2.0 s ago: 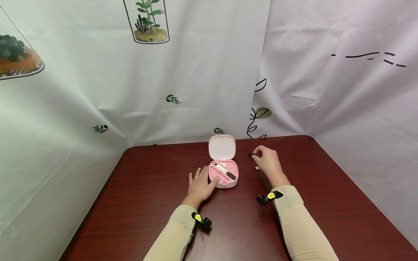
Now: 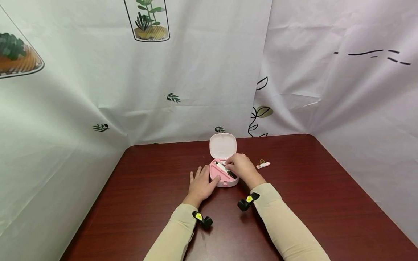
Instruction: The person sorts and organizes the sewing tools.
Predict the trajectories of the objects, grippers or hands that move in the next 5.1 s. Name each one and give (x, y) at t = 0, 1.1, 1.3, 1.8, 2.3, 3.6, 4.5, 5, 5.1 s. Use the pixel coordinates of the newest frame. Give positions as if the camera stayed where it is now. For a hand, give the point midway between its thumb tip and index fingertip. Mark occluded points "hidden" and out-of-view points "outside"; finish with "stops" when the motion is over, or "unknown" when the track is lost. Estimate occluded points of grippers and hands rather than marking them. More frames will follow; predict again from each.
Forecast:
small white stick-shaped sewing tool: (263, 165) (263, 165) (263, 165) (261, 166) (261, 167) (240, 164) (220, 166) (217, 169) (217, 169)
right hand: (223, 167) (254, 153) (262, 161) (260, 168) (260, 167) (239, 165) (218, 169) (213, 173) (213, 174)

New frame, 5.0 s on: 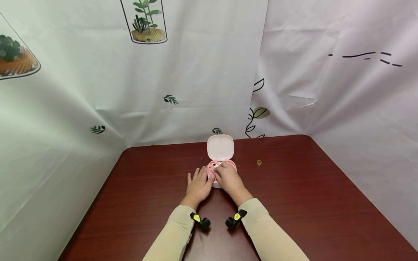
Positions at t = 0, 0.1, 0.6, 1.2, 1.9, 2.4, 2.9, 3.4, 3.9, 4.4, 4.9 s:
gold ring thimble: (259, 162) (259, 162) (259, 162) (259, 162) (259, 162) (259, 161) (258, 161) (244, 156) (227, 161) (217, 168) (212, 172)
right hand: (211, 174) (211, 175) (211, 174) (212, 170) (251, 159) (257, 162) (254, 162) (241, 158) (223, 163) (212, 169) (208, 175)

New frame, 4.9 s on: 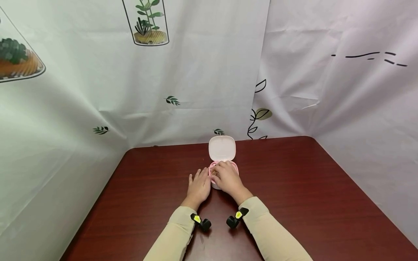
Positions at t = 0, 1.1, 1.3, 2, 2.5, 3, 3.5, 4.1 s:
pink sewing box with hinged lid: (223, 160) (223, 160) (223, 160) (223, 160) (223, 162) (222, 166) (223, 172) (224, 173)
left hand: (206, 173) (206, 174) (206, 173) (213, 177) stops
right hand: (209, 176) (209, 174) (217, 162) (229, 137) (229, 141) (227, 151) (228, 171) (228, 178)

